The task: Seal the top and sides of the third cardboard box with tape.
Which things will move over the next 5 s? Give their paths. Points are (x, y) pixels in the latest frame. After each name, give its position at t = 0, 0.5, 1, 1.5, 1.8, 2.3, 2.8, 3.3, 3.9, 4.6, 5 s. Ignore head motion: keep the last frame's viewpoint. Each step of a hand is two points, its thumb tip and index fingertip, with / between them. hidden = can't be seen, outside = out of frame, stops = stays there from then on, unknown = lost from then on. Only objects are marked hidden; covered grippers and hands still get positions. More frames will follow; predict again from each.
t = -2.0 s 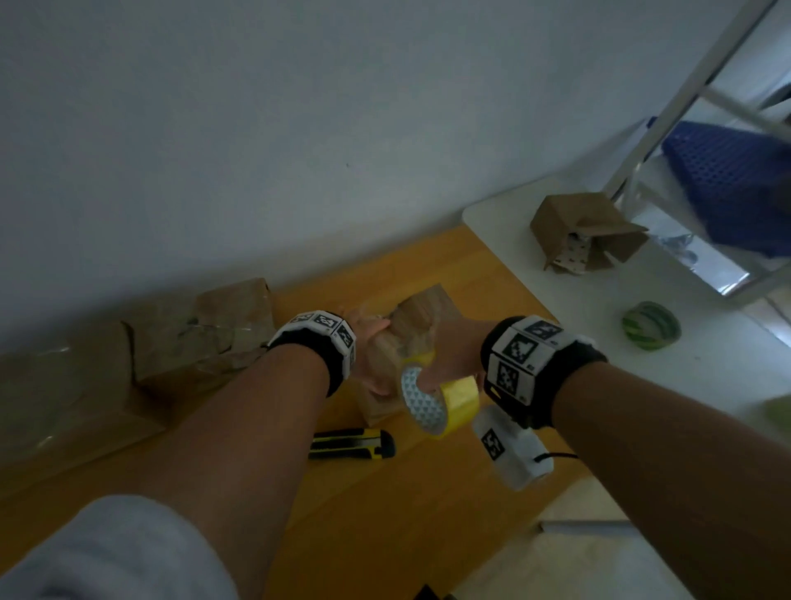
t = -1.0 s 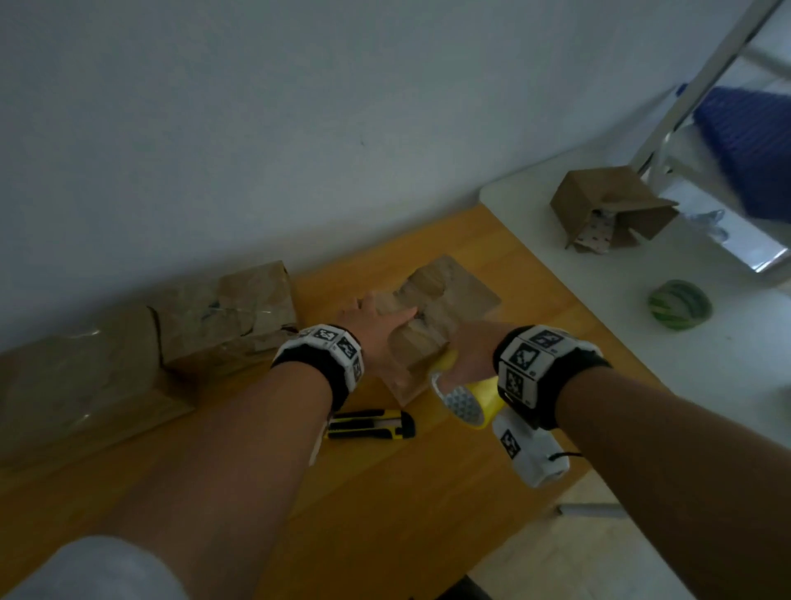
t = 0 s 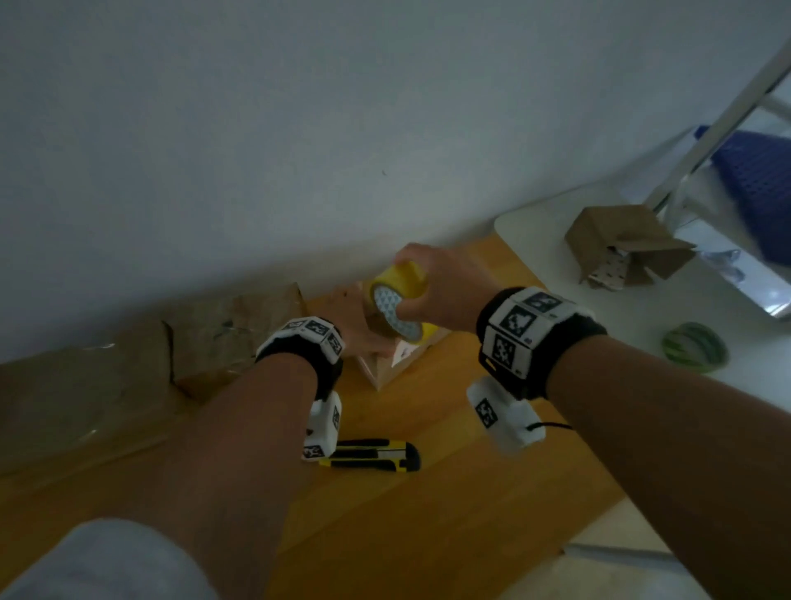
small dented cardboard box: (393, 344) (404, 316) (407, 343) (405, 345) (429, 321) (430, 317) (419, 352) (423, 341) (434, 322) (424, 354) (423, 343)
yellow tape roll: (402, 303) (417, 329) (403, 293) (423, 328) (462, 381) (460, 391) (438, 305) (410, 277) (486, 353) (419, 304) (456, 335)
left hand: (395, 352)/(363, 295) (410, 332)/(389, 304) (380, 321)/(375, 307) (399, 362)/(373, 287) (400, 364)/(375, 289) (415, 386)/(394, 302) (406, 345)/(405, 324) (429, 351)/(399, 292) (430, 327)/(394, 292) (417, 340)/(405, 328) (419, 348)/(402, 307)
right hand: (396, 301)/(397, 261) (411, 335)/(401, 309) (404, 317)/(418, 267) (399, 317)/(410, 302) (421, 375)/(424, 350) (427, 383)/(428, 360) (430, 311)/(428, 259) (404, 301)/(416, 231) (460, 340)/(454, 309) (424, 323)/(414, 266) (450, 331)/(433, 293)

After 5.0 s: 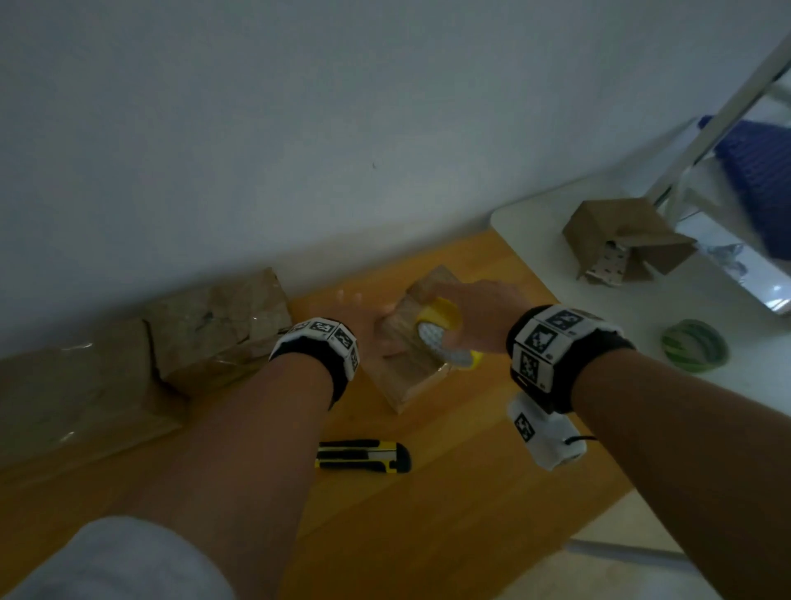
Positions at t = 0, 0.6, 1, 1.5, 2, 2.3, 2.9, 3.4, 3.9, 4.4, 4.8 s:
small dented cardboard box: (414, 341) (432, 332) (432, 327) (397, 348) (404, 325) (391, 309) (412, 308) (412, 355) (425, 357) (431, 347) (431, 353)
yellow tape roll: (446, 334) (462, 366) (473, 385) (432, 299) (402, 274) (436, 334) (446, 349) (425, 307) (423, 314) (480, 375) (465, 312)
left hand: (409, 347)/(393, 304) (408, 341)/(420, 327) (418, 378)/(413, 328) (385, 335)/(388, 328) (408, 359)/(368, 287) (395, 341)/(357, 302) (407, 352)/(401, 281) (390, 308)/(390, 301) (410, 384)/(394, 295) (411, 396)/(429, 297) (421, 367)/(409, 298)
right hand: (439, 330)/(423, 291) (439, 378)/(444, 356) (451, 400)/(439, 342) (434, 322)/(421, 259) (410, 285)/(398, 220) (414, 316)/(410, 292) (420, 345)/(412, 327) (422, 335)/(418, 271) (419, 312)/(425, 274) (442, 363)/(443, 324) (461, 315)/(452, 264)

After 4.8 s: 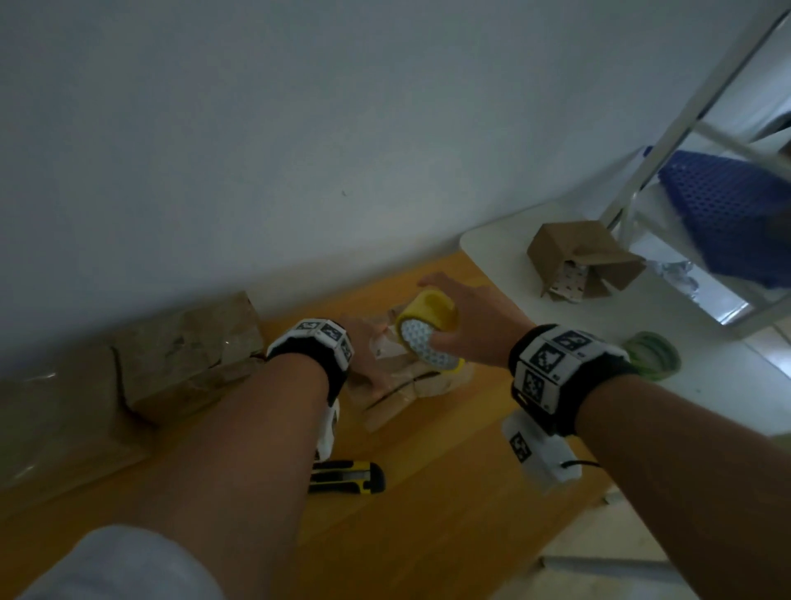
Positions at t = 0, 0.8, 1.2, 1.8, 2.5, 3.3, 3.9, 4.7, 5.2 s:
small dented cardboard box: (402, 371) (381, 336) (378, 325) (388, 351) (391, 369) (389, 362) (396, 338) (367, 346) (376, 343)
yellow tape roll: (430, 330) (416, 336) (413, 318) (406, 288) (438, 350) (387, 312) (441, 399) (387, 284) (378, 283)
left hand: (392, 385)/(380, 319) (366, 338)/(354, 330) (384, 309)/(369, 283) (385, 349)/(374, 298) (381, 350)/(371, 306) (392, 392)/(368, 317) (401, 385)/(372, 308) (362, 317)/(359, 315) (390, 358)/(359, 311)
right hand: (425, 333)/(417, 285) (409, 339)/(410, 320) (377, 311)/(402, 277) (390, 306)/(404, 258) (419, 330)/(404, 306) (391, 342)/(390, 271) (412, 386)/(414, 357) (392, 302)/(402, 238) (381, 293)/(392, 236)

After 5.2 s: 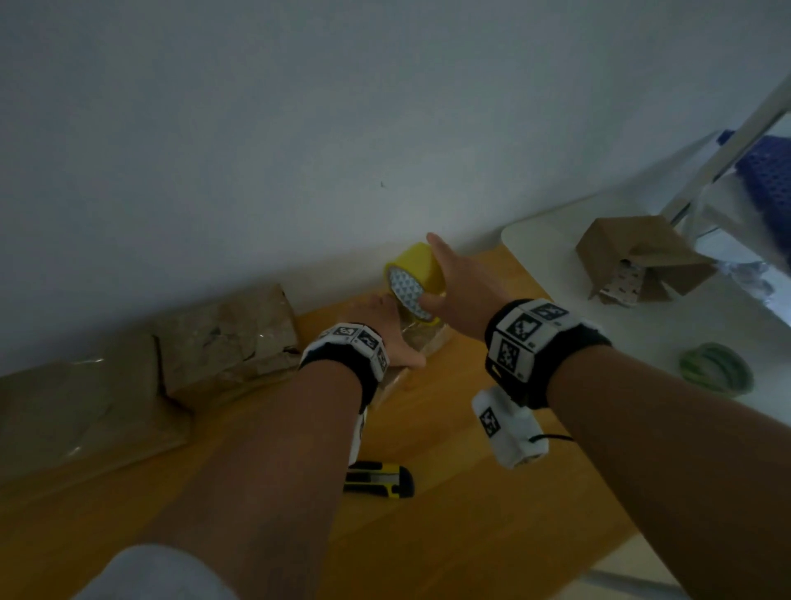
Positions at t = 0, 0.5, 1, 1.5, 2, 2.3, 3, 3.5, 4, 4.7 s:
small dented cardboard box: (410, 344) (412, 359) (402, 367) (420, 390) (431, 382) (442, 383) (463, 379) (402, 380) (410, 364) (427, 370)
yellow tape roll: (415, 282) (424, 292) (438, 335) (434, 347) (489, 403) (517, 438) (512, 451) (440, 341) (398, 299) (416, 295)
left hand: (424, 361)/(393, 309) (404, 344)/(378, 330) (395, 331)/(389, 305) (403, 346)/(407, 332) (407, 357)/(424, 329) (418, 362)/(433, 335) (469, 452)/(452, 348) (392, 348)/(390, 361) (407, 388)/(375, 320) (410, 335)/(404, 303)
right hand: (418, 292)/(432, 232) (410, 307)/(423, 242) (426, 340)/(423, 293) (431, 354)/(440, 297) (464, 389)/(456, 340) (486, 432)/(503, 399) (481, 458)/(488, 409) (437, 357)/(442, 289) (403, 315)/(402, 249) (417, 312)/(417, 252)

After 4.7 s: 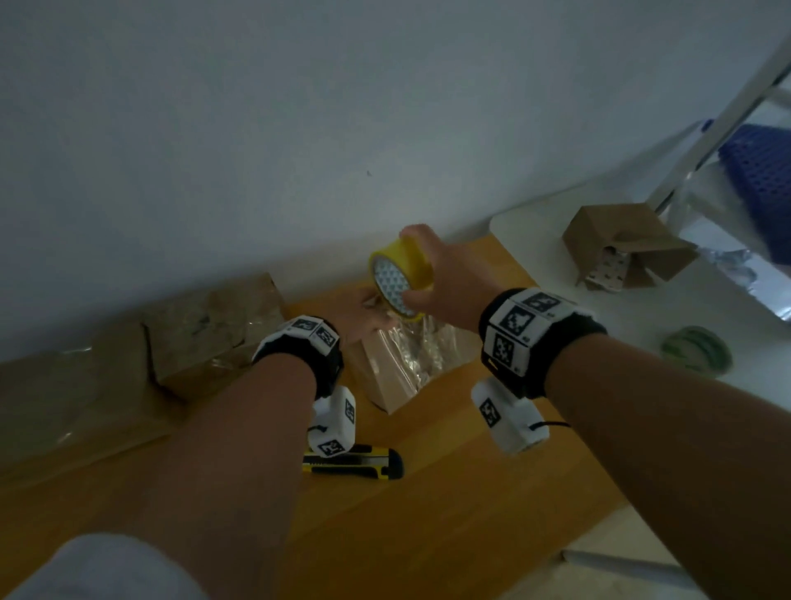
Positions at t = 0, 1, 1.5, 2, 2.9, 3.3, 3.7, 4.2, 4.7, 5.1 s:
small dented cardboard box: (414, 354) (427, 346) (434, 342) (459, 337) (455, 343) (447, 334) (430, 330) (415, 323) stops
yellow tape roll: (402, 278) (434, 339) (451, 385) (443, 360) (402, 378) (388, 372) (355, 393) (340, 368) (338, 380) (338, 381)
yellow and black utility knife: (351, 463) (351, 463) (351, 463) (351, 463) (351, 463) (351, 463) (351, 463) (351, 463) (334, 466) (412, 412)
right hand: (402, 295)/(402, 237) (408, 303)/(448, 320) (428, 317)/(459, 361) (458, 318)/(453, 350) (454, 380)/(458, 310) (433, 361)/(423, 320) (417, 351)/(408, 316) (394, 354)/(413, 369) (365, 482)/(364, 446) (436, 431)/(430, 420)

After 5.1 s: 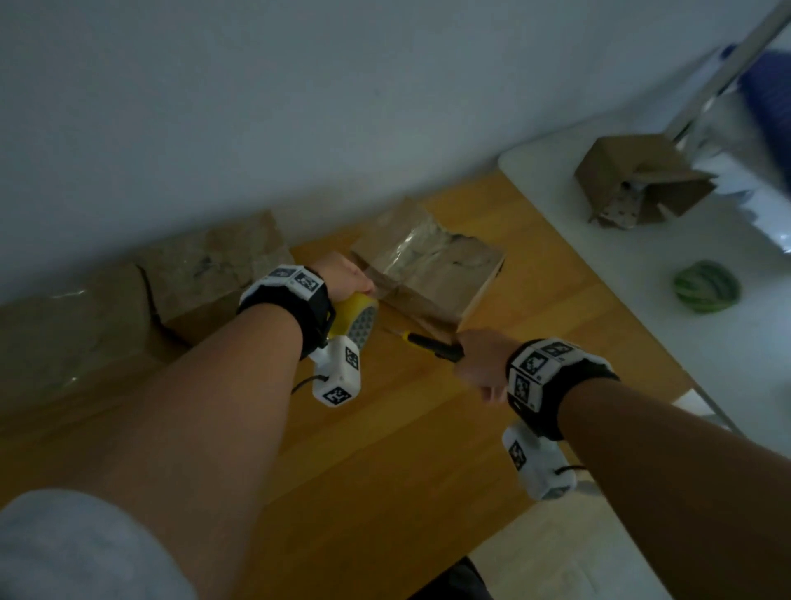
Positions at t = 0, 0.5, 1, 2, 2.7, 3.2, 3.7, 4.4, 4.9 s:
yellow tape roll: (355, 319) (355, 321) (357, 317) (279, 388) (282, 422) (268, 427) (266, 402) hidden hidden
yellow and black utility knife: (435, 346) (409, 294) (419, 294) (363, 362) (349, 386) (353, 380) (359, 357) (337, 334) (340, 341)
left hand: (376, 282)/(373, 291) (378, 286)/(365, 296) (372, 282)/(357, 295) (295, 341)/(288, 330) (270, 383)/(264, 359) (243, 386)/(235, 395) (284, 361)/(260, 352) (307, 321)/(310, 334) (307, 329)/(308, 336)
right hand: (456, 366)/(447, 358) (417, 319)/(434, 328) (434, 318)/(452, 321) (367, 378)/(389, 371) (342, 347)/(358, 364) (356, 397)/(366, 357) (360, 374)/(359, 360) (322, 326)/(329, 349) (347, 355)/(345, 359)

